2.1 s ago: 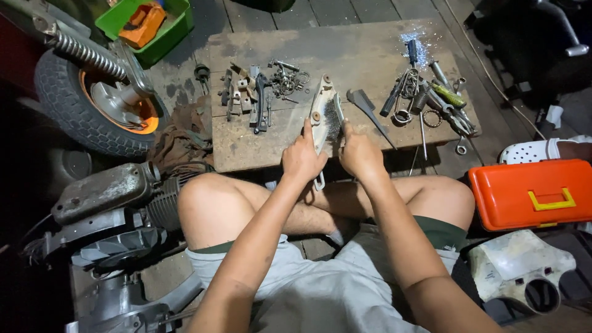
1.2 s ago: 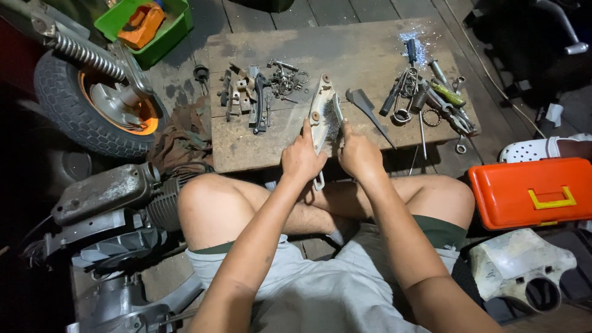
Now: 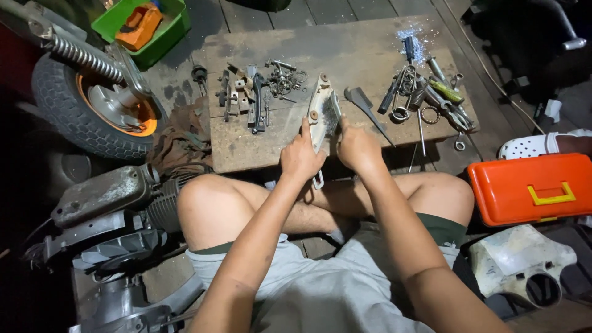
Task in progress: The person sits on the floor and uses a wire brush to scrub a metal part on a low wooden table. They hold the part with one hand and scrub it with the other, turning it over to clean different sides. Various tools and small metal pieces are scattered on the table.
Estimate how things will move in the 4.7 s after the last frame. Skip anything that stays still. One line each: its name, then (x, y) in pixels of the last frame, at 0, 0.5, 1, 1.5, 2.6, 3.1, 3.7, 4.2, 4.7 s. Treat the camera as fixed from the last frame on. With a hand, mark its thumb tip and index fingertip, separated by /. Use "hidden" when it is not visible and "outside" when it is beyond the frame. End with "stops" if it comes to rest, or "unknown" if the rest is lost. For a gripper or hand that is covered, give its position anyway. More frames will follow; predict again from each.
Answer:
wire brush: (335, 110) (335, 114) (335, 112) (336, 113) (335, 109) (333, 121) (333, 125) (335, 116) (331, 126)
right hand: (345, 140)/(346, 121) (342, 145)/(347, 123) (342, 147)/(347, 123) (342, 147)/(347, 122) (344, 138)/(347, 120) (342, 148)/(343, 128) (344, 146)/(347, 132) (340, 145)/(346, 123) (340, 150)/(343, 142)

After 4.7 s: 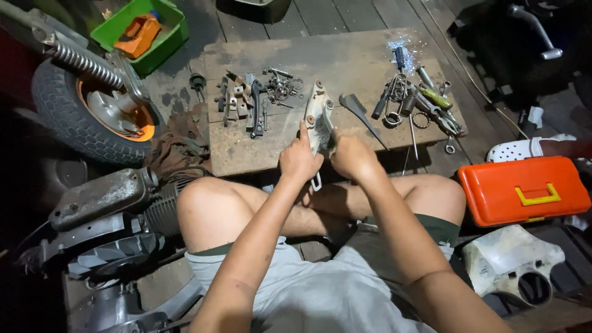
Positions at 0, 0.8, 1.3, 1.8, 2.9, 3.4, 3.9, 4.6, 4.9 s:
wire brush: (327, 130) (328, 119) (327, 125) (328, 116) (328, 118) (328, 119) (328, 125) (326, 124) (326, 120)
right hand: (336, 152)/(337, 145) (336, 149)/(339, 133) (336, 153)/(337, 137) (336, 145)/(339, 124) (336, 147)/(339, 125) (335, 149)/(336, 131) (334, 150)/(337, 133) stops

